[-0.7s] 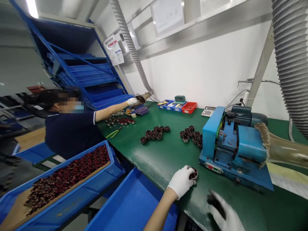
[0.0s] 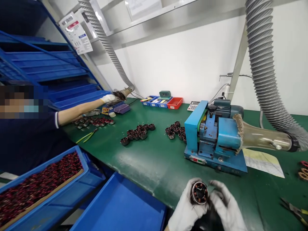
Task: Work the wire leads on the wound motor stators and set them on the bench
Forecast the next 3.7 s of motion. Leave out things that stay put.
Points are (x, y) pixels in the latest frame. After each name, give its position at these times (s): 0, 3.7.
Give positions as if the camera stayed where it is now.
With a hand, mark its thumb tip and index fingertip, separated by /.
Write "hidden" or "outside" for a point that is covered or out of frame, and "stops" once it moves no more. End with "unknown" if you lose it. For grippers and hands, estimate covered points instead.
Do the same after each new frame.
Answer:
right hand: (209, 190)/(205, 185) (247, 175)/(244, 183)

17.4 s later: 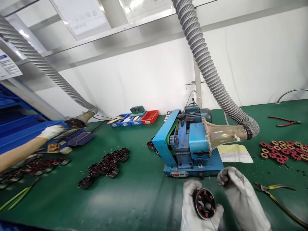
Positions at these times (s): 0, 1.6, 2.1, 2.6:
copper-wound motor stator: (205, 203) (197, 202) (196, 209) (193, 202)
left hand: (214, 203)/(197, 185) (207, 199)/(196, 186) (207, 219)/(196, 189) (194, 205)/(196, 187)

